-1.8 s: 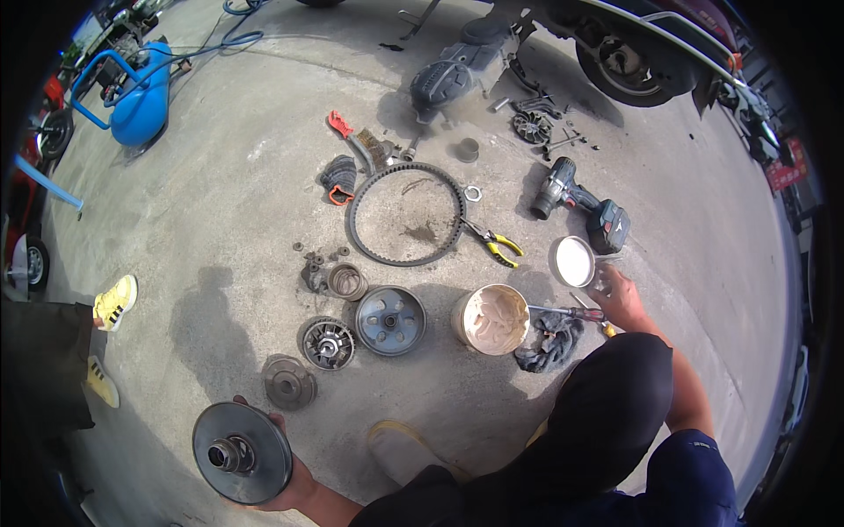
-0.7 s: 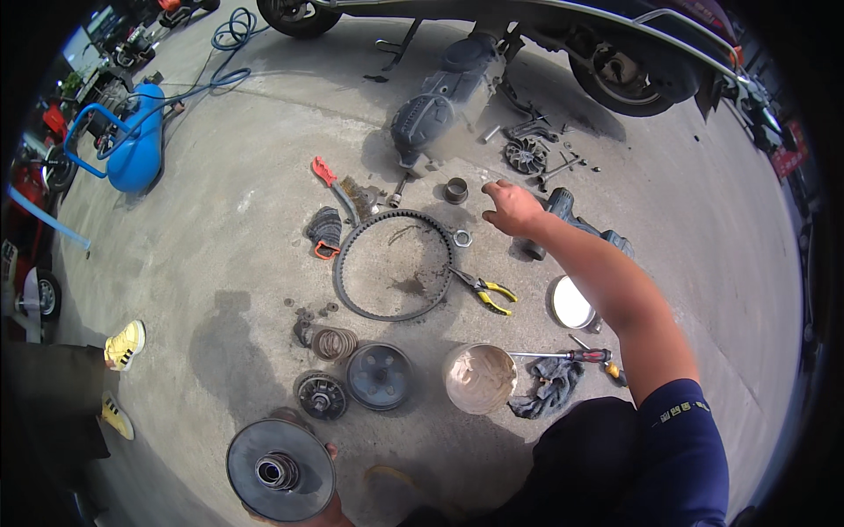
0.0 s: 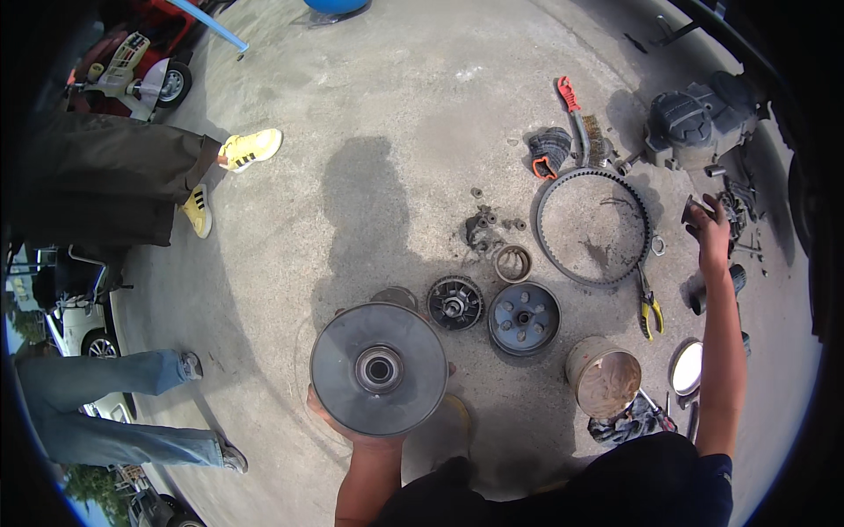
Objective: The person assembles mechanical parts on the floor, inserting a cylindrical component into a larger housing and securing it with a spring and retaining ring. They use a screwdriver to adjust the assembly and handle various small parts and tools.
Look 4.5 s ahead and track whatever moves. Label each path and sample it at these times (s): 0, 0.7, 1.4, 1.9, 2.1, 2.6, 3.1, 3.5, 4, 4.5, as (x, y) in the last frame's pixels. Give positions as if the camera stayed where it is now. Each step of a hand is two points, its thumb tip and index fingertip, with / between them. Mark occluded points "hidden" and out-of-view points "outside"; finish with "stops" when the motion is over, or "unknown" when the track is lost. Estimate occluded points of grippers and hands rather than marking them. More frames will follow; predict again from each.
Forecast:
grey steel pulley assembly with hub: (378, 369) (371, 373) (366, 390) (384, 385) (389, 384) (383, 398) (400, 380) (402, 380) (417, 379) (408, 395)
flanged metal sleeve: (694, 213) (501, 409) (485, 429) (487, 465) (481, 486) (477, 490) (482, 473) (482, 485) (504, 463) (512, 456)
left hand: (297, 385)/(351, 315) (305, 391)/(363, 307) (307, 402)/(363, 326) (302, 403)/(368, 326) (306, 399)/(374, 326) (386, 438)/(355, 340) (324, 397)/(380, 330) (323, 392)/(378, 329) (336, 393)/(385, 332) (353, 415)/(380, 320)
right hand: (694, 207)/(698, 192) (546, 392)/(513, 324) (543, 415)/(520, 321) (558, 454)/(537, 334) (565, 463)/(531, 369) (554, 464)/(542, 417) (525, 473)/(549, 432) (522, 468)/(553, 437) (543, 444)/(575, 421) (551, 439)/(578, 418)

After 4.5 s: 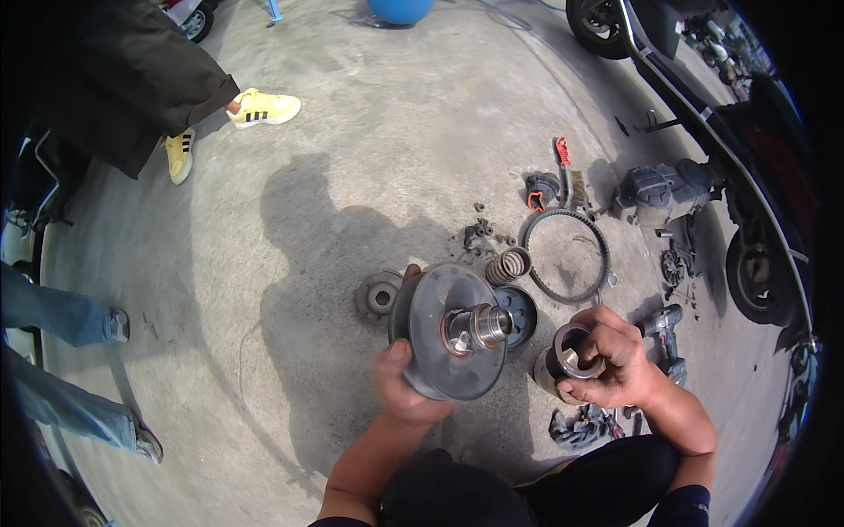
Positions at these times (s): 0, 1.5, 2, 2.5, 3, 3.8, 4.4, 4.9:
grey steel pulley assembly with hub: (448, 331) (487, 343) (494, 347) (493, 347) (495, 338) (505, 347) (493, 342) (510, 351)
flanged metal sleeve: (572, 354) (538, 350) (541, 355) (542, 358) (542, 345) (542, 356) (535, 350) (542, 360)
left hand: (401, 343)/(416, 266) (473, 370)/(472, 274) (483, 375)/(477, 278) (488, 377)/(479, 281) (498, 367)/(468, 278) (508, 403)/(490, 288) (497, 376)/(475, 281) (506, 414)/(491, 293)
right hand: (557, 387)/(583, 361) (525, 378)/(531, 318) (522, 385)/(540, 319) (520, 390)/(539, 324) (545, 332)/(544, 308) (543, 373)/(546, 356) (539, 349)/(545, 339) (540, 378)/(546, 362)

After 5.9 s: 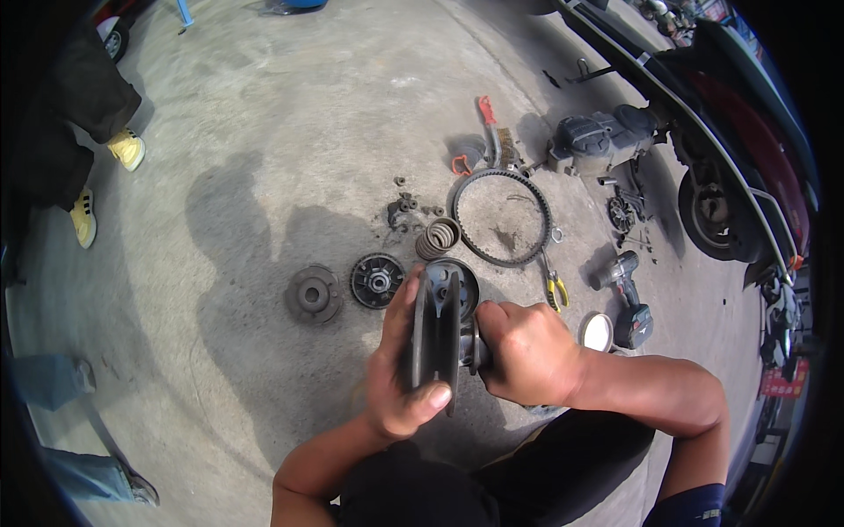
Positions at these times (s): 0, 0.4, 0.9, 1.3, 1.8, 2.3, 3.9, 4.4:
grey steel pulley assembly with hub: (437, 340) (422, 326) (437, 339) (447, 336) (441, 338) (438, 349) (450, 354) (445, 349)
flanged metal sleeve: (481, 345) (468, 323) (470, 335) (473, 344) (469, 350) (471, 363) (486, 370) (484, 367)
left hand: (443, 391)/(408, 276) (433, 367)/(396, 271) (455, 401)/(408, 282) (462, 409)/(422, 285) (451, 414)/(413, 290) (442, 425)/(404, 287) (450, 416)/(427, 281) (436, 407)/(417, 283)
right hand: (491, 354)/(491, 328) (475, 322)/(475, 303) (468, 357)/(472, 322) (477, 359)/(483, 331) (471, 359)/(484, 323) (472, 376)/(489, 338) (481, 391)/(507, 349) (475, 390)/(501, 347)

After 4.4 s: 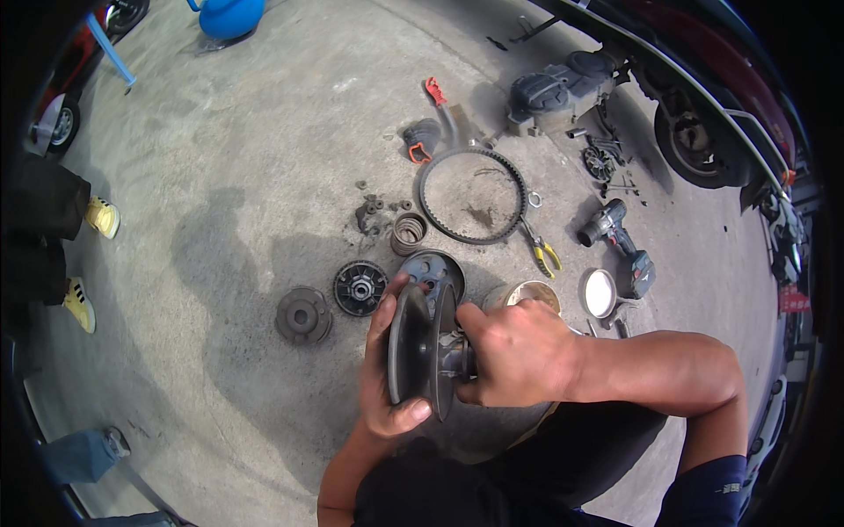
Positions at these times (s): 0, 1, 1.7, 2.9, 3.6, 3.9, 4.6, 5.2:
grey steel pulley assembly with hub: (422, 350) (380, 354) (376, 363) (381, 351) (410, 315) (418, 311) (427, 306) (426, 294)
flanged metal sleeve: (472, 357) (430, 359) (430, 368) (425, 360) (373, 290) (383, 281) (405, 262) (404, 253)
left hand: (424, 410)/(383, 289) (393, 382)/(371, 373) (399, 395)/(373, 384) (368, 380)/(357, 373) (345, 319)/(371, 287) (353, 306)/(381, 278) (363, 296)/(397, 269) (358, 293)/(401, 270)
right hand: (468, 382)/(486, 334) (419, 395)/(423, 319) (430, 393)/(404, 342) (481, 346)/(437, 306) (543, 372)/(538, 335) (543, 372)/(539, 340) (472, 355)/(457, 274) (447, 365)/(445, 275)

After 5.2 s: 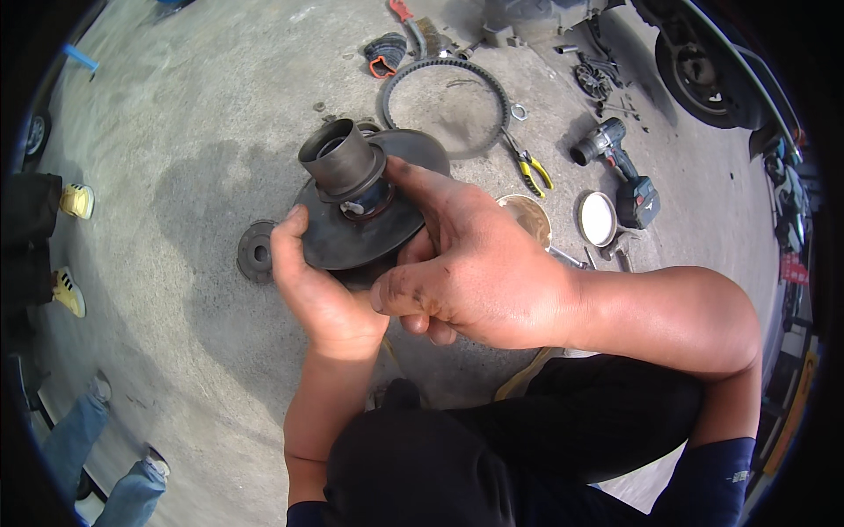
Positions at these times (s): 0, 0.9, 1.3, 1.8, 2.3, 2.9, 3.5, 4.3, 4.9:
grey steel pulley assembly with hub: (372, 207) (382, 216) (396, 221) (389, 217) (385, 213) (401, 236) (419, 246) (420, 252) (414, 251)
flanged metal sleeve: (342, 161) (391, 156) (410, 161) (411, 163) (408, 165) (432, 225) (443, 247) (436, 254) (421, 252)
left hand: (289, 212)/(342, 182) (301, 182)/(328, 169) (327, 174)/(359, 175) (343, 168)/(358, 204) (352, 172)/(358, 207) (377, 227)/(370, 230) (387, 245)/(368, 267) (385, 249)/(369, 269) (376, 254)/(377, 266)
right hand: (381, 290)/(392, 181) (485, 222)/(415, 225) (502, 212)/(431, 211) (491, 214)/(425, 194) (463, 217)/(341, 130) (462, 260)/(378, 171) (436, 266)/(412, 220) (426, 265)/(403, 228) (409, 265)/(395, 230)

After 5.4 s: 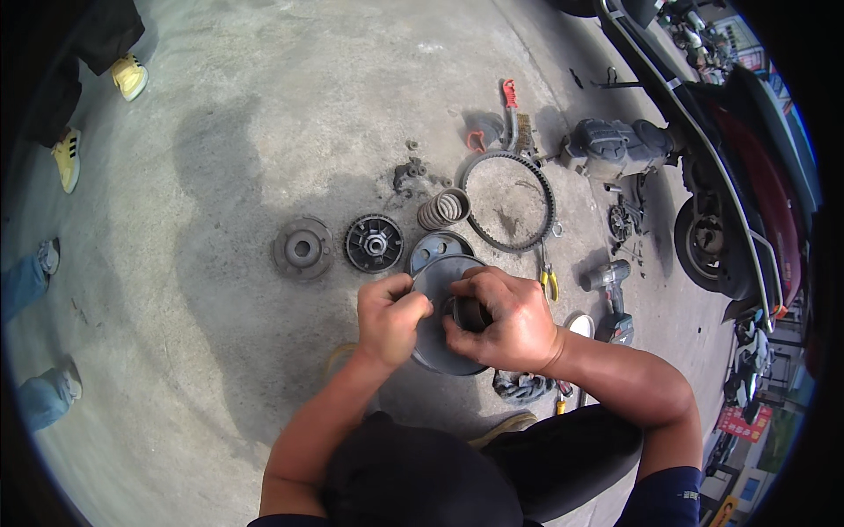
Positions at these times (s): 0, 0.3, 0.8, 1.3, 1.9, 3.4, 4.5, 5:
grey steel pulley assembly with hub: (455, 315) (456, 319) (439, 316) (371, 329) (351, 360) (409, 352) (380, 360) (379, 364)
flanged metal sleeve: (468, 312) (468, 332) (467, 316) (414, 309) (395, 343) (450, 233) (443, 262) (448, 264)
left hand: (421, 299)/(409, 313) (420, 306)/(418, 316) (422, 334)/(419, 279) (315, 324)/(349, 262) (289, 332)/(336, 300) (426, 250)/(446, 239) (411, 246)/(441, 260) (414, 257)/(436, 239)
right hand: (451, 321)/(460, 289) (462, 333)/(450, 311) (447, 331)/(446, 302) (385, 332)/(384, 294) (370, 366)/(358, 329) (465, 207)/(457, 194) (469, 313)/(438, 277) (465, 324)/(440, 284)

